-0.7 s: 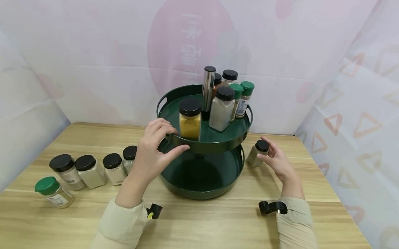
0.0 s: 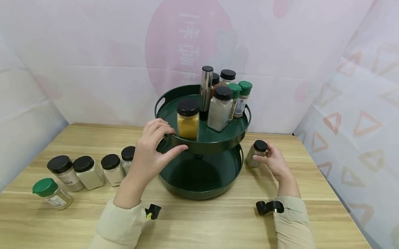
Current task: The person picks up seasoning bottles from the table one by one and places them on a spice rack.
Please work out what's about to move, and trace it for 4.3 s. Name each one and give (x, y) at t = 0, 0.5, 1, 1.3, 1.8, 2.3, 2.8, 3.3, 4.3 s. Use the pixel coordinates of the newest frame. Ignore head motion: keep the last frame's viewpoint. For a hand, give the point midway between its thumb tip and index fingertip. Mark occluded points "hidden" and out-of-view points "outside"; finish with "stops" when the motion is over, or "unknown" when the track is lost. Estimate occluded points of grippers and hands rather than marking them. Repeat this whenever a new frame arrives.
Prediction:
square black-lidded jar of beige powder: (256, 154) (256, 154) (258, 150) (261, 147) (264, 142) (267, 140) (258, 144) (252, 144) (231, 111)
right hand: (249, 149) (248, 149) (251, 146) (252, 142) (256, 138) (258, 135) (251, 138) (245, 137) (225, 106)

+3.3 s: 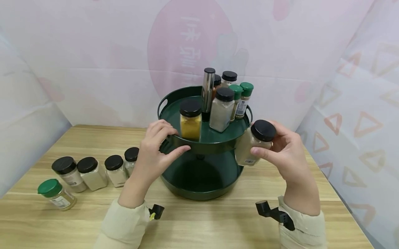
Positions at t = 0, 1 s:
square black-lidded jar of beige powder: (254, 143) (235, 111)
right hand: (247, 138) (228, 107)

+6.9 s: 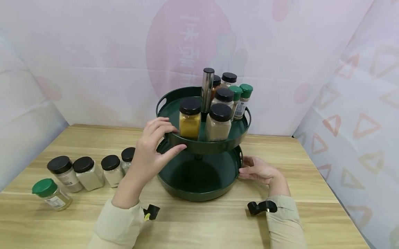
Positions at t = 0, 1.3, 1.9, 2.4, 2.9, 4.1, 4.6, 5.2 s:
green-capped spice shaker: (52, 194) (52, 194) (52, 194) (54, 195) (57, 196) (71, 193) (100, 182) (138, 175)
left hand: (176, 140) (64, 146) (49, 174) (52, 182) (56, 187) (69, 185) (97, 179) (136, 175)

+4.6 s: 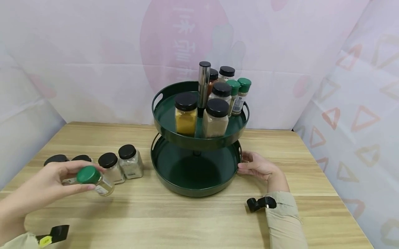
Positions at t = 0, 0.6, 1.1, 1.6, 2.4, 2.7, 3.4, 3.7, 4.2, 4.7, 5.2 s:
green-capped spice shaker: (96, 181) (134, 174) (153, 167) (165, 160) (162, 163) stops
left hand: (94, 177) (133, 173) (152, 166) (165, 159) (162, 161) (162, 158) (140, 155) (121, 153) (82, 149) (47, 149) (52, 159)

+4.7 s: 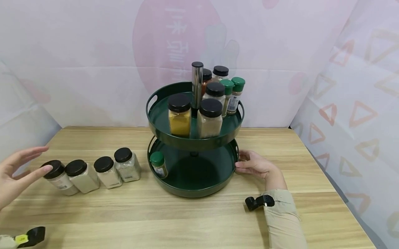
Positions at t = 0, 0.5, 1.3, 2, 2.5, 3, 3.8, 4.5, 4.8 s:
round black-lidded jar of pale seasoning: (60, 178) (60, 178) (59, 177) (58, 178) (56, 177) (48, 180) (60, 180) (82, 171) (101, 170)
left hand: (41, 155) (47, 164) (60, 168) (59, 170) (58, 173) (48, 177) (59, 179) (82, 174) (99, 173)

